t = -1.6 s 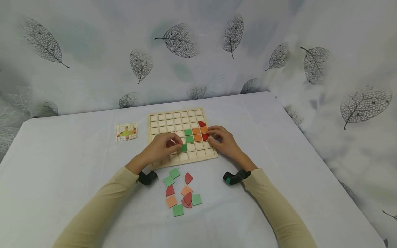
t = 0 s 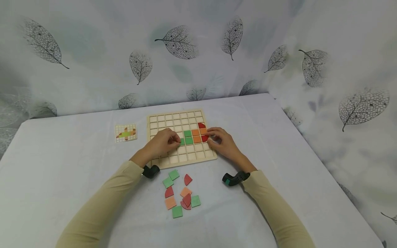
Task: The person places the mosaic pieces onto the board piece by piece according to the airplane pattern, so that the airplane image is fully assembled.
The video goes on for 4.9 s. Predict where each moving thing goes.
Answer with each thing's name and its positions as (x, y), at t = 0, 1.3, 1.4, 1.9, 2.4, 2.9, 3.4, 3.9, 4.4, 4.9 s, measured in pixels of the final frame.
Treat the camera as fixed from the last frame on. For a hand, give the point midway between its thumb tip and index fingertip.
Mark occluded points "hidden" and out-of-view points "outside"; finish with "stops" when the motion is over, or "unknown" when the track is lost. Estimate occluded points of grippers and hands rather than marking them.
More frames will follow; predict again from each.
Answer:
green square tile: (174, 175) (174, 175) (174, 175) (174, 175) (174, 175) (175, 175) (176, 171) (178, 164) (181, 154) (180, 143)
left hand: (181, 144) (180, 156) (180, 158) (176, 167) (175, 177) (175, 177) (176, 173) (179, 166) (182, 157) (182, 147)

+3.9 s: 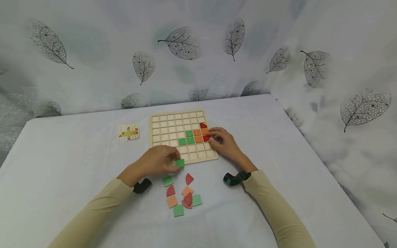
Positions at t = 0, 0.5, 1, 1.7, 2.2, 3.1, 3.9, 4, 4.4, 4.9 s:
green square tile: (180, 163) (183, 153) (182, 142) (179, 136) stops
left hand: (180, 165) (184, 156) (183, 146) (181, 137) (183, 136) (183, 134) (180, 137) (180, 137) (180, 141) (181, 151)

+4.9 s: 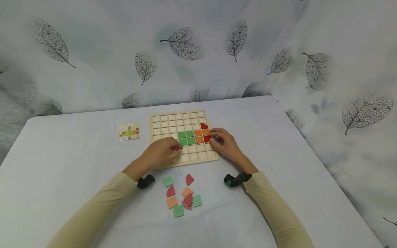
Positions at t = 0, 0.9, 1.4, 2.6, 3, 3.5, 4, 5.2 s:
orange square tile: (187, 192) (187, 192) (187, 192) (187, 187) (185, 176) (186, 165) (185, 157) (184, 149)
left hand: (182, 152) (185, 173) (187, 191) (186, 187) (184, 176) (185, 166) (184, 158) (185, 151)

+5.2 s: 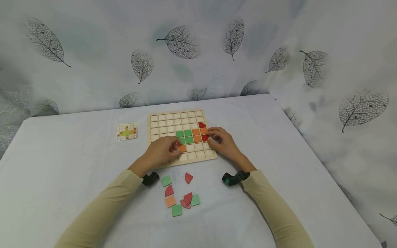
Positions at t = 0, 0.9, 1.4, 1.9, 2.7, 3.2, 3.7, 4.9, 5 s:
red quarter-circle tile: (189, 178) (189, 178) (189, 178) (189, 179) (186, 173) (182, 160) (183, 156) stops
left hand: (182, 150) (187, 162) (189, 178) (192, 181) (189, 174) (184, 162) stops

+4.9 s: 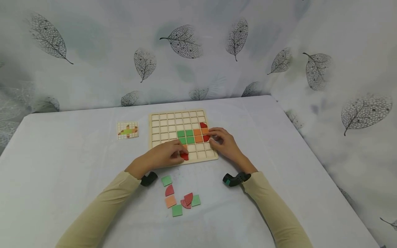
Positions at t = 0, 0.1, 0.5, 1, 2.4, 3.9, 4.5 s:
orange square tile: (171, 201) (171, 201) (171, 201) (171, 201) (172, 200) (177, 179) (182, 165)
left hand: (187, 158) (186, 159) (182, 162) (179, 171) (173, 201) (176, 179) (180, 166)

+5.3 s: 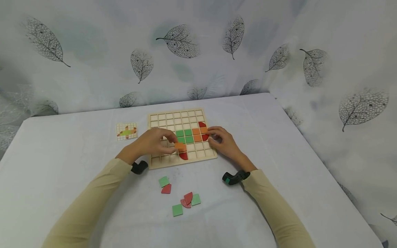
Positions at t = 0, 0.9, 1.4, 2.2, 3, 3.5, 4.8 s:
orange square tile: (179, 146) (179, 130) stops
left hand: (178, 147) (179, 132) (178, 128) (179, 128) (180, 131) (181, 138) (188, 171)

